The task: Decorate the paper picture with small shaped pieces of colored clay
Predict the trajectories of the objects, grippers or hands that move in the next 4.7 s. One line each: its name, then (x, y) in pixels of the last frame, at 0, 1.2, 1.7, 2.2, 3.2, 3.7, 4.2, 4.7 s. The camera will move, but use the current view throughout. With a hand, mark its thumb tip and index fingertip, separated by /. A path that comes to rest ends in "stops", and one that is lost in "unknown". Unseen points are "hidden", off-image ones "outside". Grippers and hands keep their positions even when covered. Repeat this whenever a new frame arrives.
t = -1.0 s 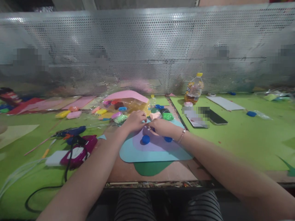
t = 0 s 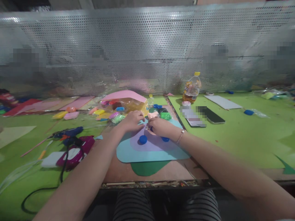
pale yellow clay packet: hidden hidden hidden hidden (138, 118) (134, 115) (134, 112) (141, 114)
left hand: (144, 126)/(144, 123) (145, 127)/(144, 123) (145, 127)/(143, 123) (143, 125)/(143, 123) (141, 121)/(136, 115) (136, 117)/(129, 115) (136, 115)/(132, 111) (143, 120)/(146, 115)
right hand: (149, 129)/(150, 130) (148, 129)/(150, 130) (148, 129)/(150, 131) (162, 117)/(156, 119) (177, 117)/(171, 121) (177, 120)/(168, 121) (191, 111)/(182, 106) (185, 111)/(178, 110)

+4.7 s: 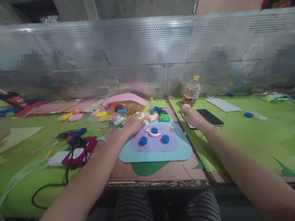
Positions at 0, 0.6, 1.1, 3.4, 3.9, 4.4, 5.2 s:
bright pink clay packet: hidden hidden hidden hidden hidden (129, 125) (130, 119)
left hand: (144, 122)/(147, 117) (143, 125)/(142, 114) (142, 124)/(141, 115) (142, 124)/(143, 116) (142, 125)/(142, 116) (124, 117)/(128, 110) (133, 120)/(132, 121)
right hand: (184, 114)/(178, 113) (183, 115)/(178, 116) (180, 118)/(175, 119) unknown

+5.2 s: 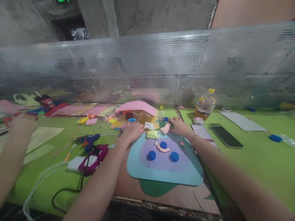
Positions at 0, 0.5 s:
bright pink clay packet: (140, 128) (128, 119)
peach clay packet: (166, 128) (168, 117)
left hand: (142, 130)/(142, 130) (121, 115)/(123, 115)
right hand: (171, 128)/(168, 122) (174, 118)/(173, 115)

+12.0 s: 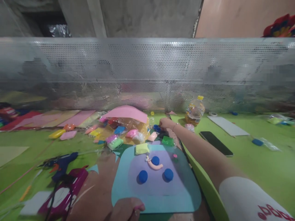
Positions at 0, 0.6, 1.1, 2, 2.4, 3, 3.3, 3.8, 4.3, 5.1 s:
pink sculpting tool: hidden hidden (173, 123) (178, 152) (178, 152) (177, 152) (178, 154) (179, 150) stops

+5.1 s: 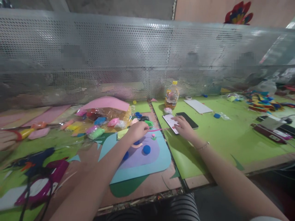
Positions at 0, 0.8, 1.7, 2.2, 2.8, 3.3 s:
left hand: (148, 130)/(148, 132) (149, 131)/(149, 134) (150, 132)/(149, 134) (149, 133)/(149, 136) (149, 134)/(148, 137) (154, 136)/(151, 135)
right hand: (175, 126)/(170, 120) (162, 130)/(161, 132) (162, 131)/(158, 130) (161, 132)/(158, 134) stops

